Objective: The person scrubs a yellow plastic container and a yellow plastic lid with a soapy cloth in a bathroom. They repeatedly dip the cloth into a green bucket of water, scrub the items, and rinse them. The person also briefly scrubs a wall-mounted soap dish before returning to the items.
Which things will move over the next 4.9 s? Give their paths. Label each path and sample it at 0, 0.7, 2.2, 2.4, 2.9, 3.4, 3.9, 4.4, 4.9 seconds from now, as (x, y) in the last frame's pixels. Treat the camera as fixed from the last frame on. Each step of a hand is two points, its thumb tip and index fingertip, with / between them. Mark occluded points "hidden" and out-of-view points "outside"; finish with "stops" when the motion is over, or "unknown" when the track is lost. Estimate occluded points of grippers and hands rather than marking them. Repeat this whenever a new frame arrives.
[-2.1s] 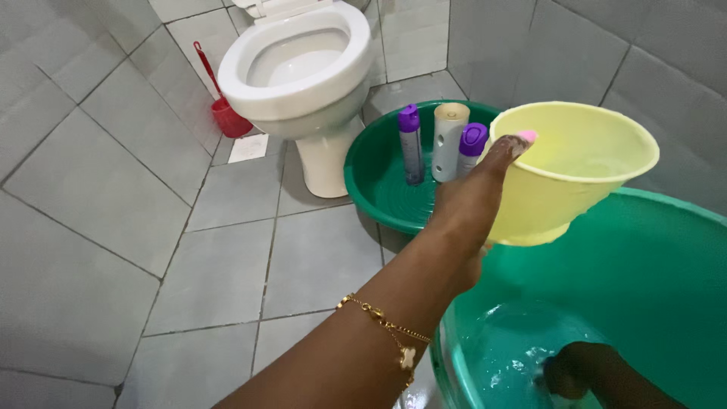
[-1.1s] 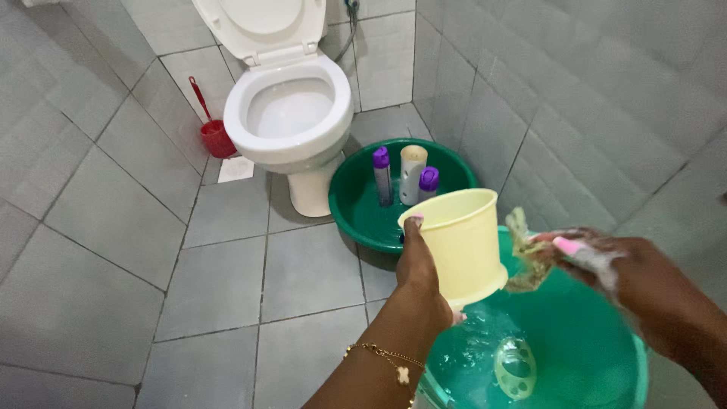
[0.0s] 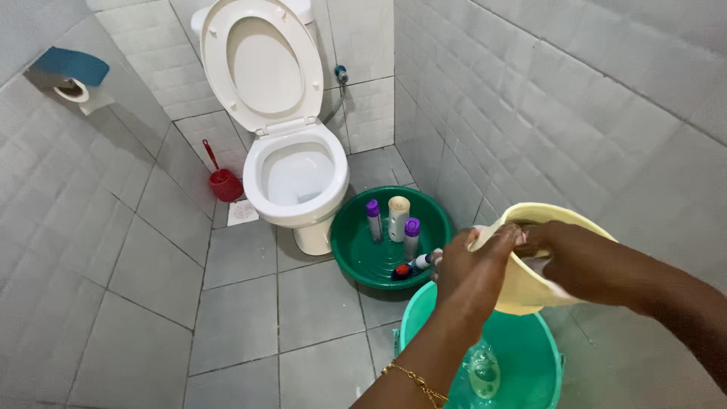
yellow plastic container: (538, 257) (535, 233) (538, 224) (530, 229) (516, 213) (507, 226) (518, 238) (495, 219) (512, 232)
soapy greenish cloth: hidden hidden hidden hidden (608, 222) (514, 207) (544, 206) (560, 222) (542, 202)
left hand: (515, 230)/(486, 233) (512, 195)/(490, 204) (494, 208)/(508, 246) (506, 207)/(527, 230) (488, 208)/(482, 219) (498, 223)/(458, 219) (519, 236)/(476, 218) (481, 201)/(435, 213) (495, 213)/(454, 227)
right hand: (525, 269)/(505, 248) (504, 242)/(489, 225) (583, 231)/(552, 221) (575, 242)/(553, 233) (600, 216)/(614, 194) (536, 222)/(526, 190) (554, 209)/(537, 182) (558, 241)/(535, 220) (532, 213)/(529, 190)

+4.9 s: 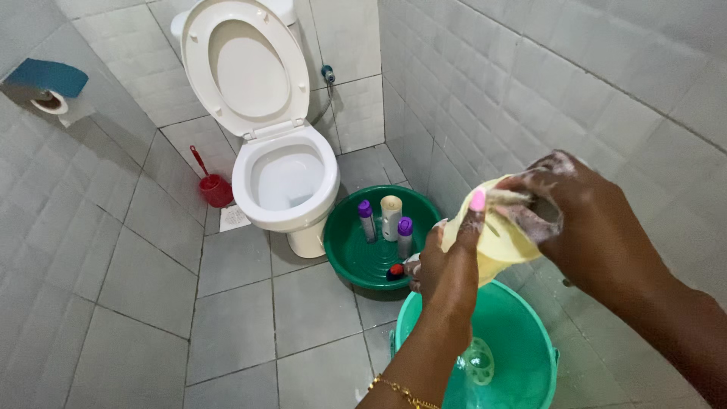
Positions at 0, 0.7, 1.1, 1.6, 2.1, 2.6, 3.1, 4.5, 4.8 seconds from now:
yellow plastic container: (494, 232) (507, 217) (507, 224) (567, 200) (573, 205) (522, 200) (555, 240) (556, 245) (536, 227)
soapy greenish cloth: (520, 202) (588, 184) (615, 169) (514, 208) (532, 225) (559, 231) (635, 281) hidden (585, 268)
left hand: (475, 214)/(438, 227) (462, 206)/(439, 221) (455, 210)/(470, 220) (506, 209)/(514, 213) (490, 202)/(523, 217) (452, 215)/(480, 205) (470, 200)/(475, 226) (436, 207)/(437, 213) (435, 207)/(463, 214)
right hand: (511, 214)/(507, 190) (582, 203)/(591, 166) (618, 181)/(613, 142) (514, 216)/(494, 191) (521, 216)/(516, 188) (553, 231)/(576, 177) (631, 219)/(576, 208) (562, 227)/(556, 209) (564, 263)/(563, 245)

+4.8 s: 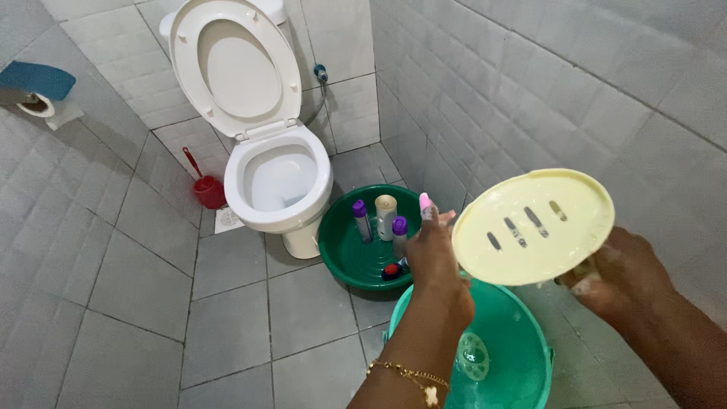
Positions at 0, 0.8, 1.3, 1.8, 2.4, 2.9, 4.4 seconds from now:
yellow plastic container: (532, 228) (480, 248) (464, 292) (462, 334) (455, 355) hidden hidden
yellow oval lid with holes: (471, 356) (471, 356) (471, 356) (471, 356) (471, 356) (471, 356) outside
soapy greenish cloth: (582, 270) (531, 228) (485, 271) (466, 313) (506, 346) (498, 380) (525, 397)
left hand: (427, 208)/(456, 216) (401, 254)/(409, 262) (423, 295)/(420, 303) (431, 350)/(431, 328) (445, 347)/(446, 343) (458, 349)/(453, 343) (465, 365)/(456, 358)
right hand: (560, 266)/(559, 246) (550, 231)/(537, 213) (477, 259)/(476, 248) (458, 304)/(459, 291) (486, 330)/(483, 330) (485, 375)/(480, 363) (503, 405)/(510, 398)

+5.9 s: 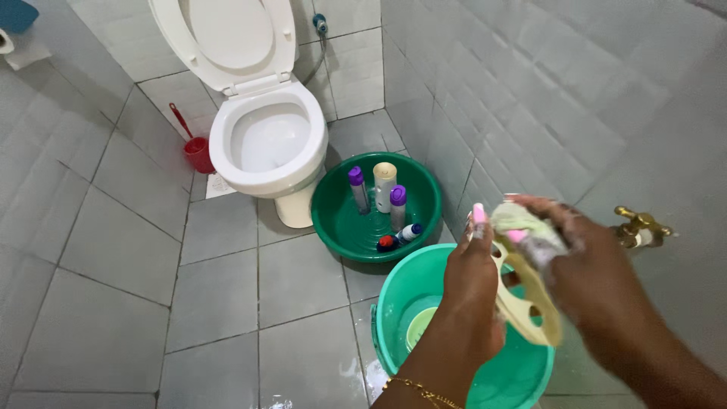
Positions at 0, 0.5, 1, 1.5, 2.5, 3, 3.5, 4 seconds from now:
yellow oval lid with holes: (525, 295) (545, 298) (529, 268) (515, 242) (510, 214) (545, 252) (524, 239) (514, 248)
soapy greenish cloth: (525, 226) (531, 201) (534, 203) (535, 205) (580, 225) (566, 199) (556, 195) (573, 241)
left hand: (479, 217)/(507, 229) (500, 203)/(534, 212) (480, 191)/(534, 209) (462, 177)/(514, 194) (477, 157)/(507, 163) (527, 169)/(562, 186) (501, 159)/(503, 192) (495, 165)/(471, 210)
right hand: (523, 244)/(513, 212) (536, 225)/(510, 182) (533, 234)/(504, 178) (542, 206)/(527, 169) (561, 240)/(548, 204) (560, 203)/(540, 160) (573, 196)/(556, 170) (541, 242)/(537, 210)

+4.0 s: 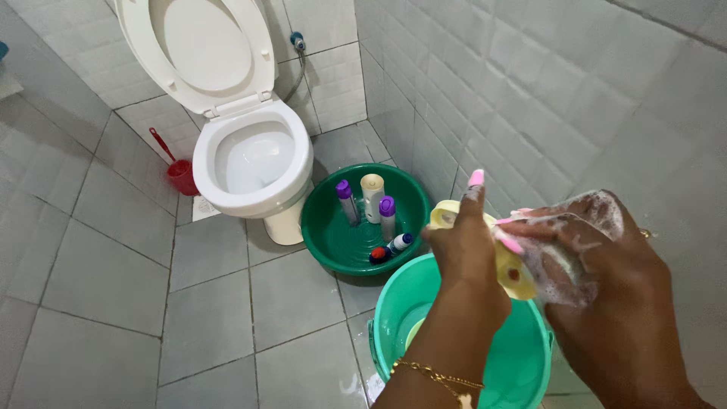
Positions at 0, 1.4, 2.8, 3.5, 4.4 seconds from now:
yellow oval lid with holes: (500, 257) (503, 218) (519, 228) hidden (488, 247)
soapy greenish cloth: (551, 252) (553, 196) (563, 182) (492, 191) (482, 209)
left hand: (473, 179)/(455, 221) (474, 147)/(493, 184) (499, 169)/(507, 213) (464, 166)/(518, 180) (446, 166)/(499, 173)
right hand: (521, 254)/(515, 223) (545, 206)/(538, 166) (554, 188)/(535, 149) (503, 188)/(484, 162) (518, 266)/(488, 198)

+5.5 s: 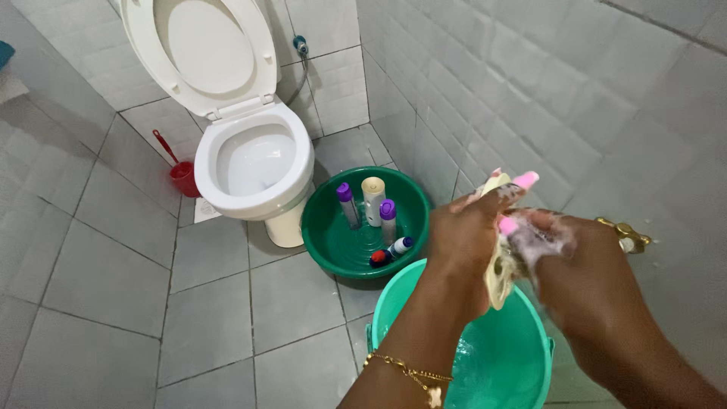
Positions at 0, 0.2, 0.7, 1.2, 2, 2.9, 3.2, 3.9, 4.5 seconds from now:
yellow oval lid with holes: (498, 252) (493, 250) (483, 245) (480, 244) (485, 228) (482, 235) (496, 276) (489, 258) (467, 225)
soapy greenish cloth: (517, 244) (510, 247) (532, 257) (497, 242) (487, 199) (531, 211) (499, 221) (496, 215) (520, 259)
left hand: (514, 187)/(524, 178) (493, 182)/(503, 192) (477, 182)/(503, 198) (469, 180)/(495, 196) (441, 168)/(493, 168) (450, 179)/(470, 193) (443, 188)/(483, 219) (438, 201)/(481, 198) (432, 168)/(465, 191)
right hand: (521, 248)/(503, 224) (517, 255)/(494, 233) (544, 284)/(492, 248) (520, 247)/(501, 247) (510, 227)/(485, 177) (546, 225)/(535, 209) (519, 251)/(504, 220) (504, 216)/(489, 194) (493, 250)/(494, 219)

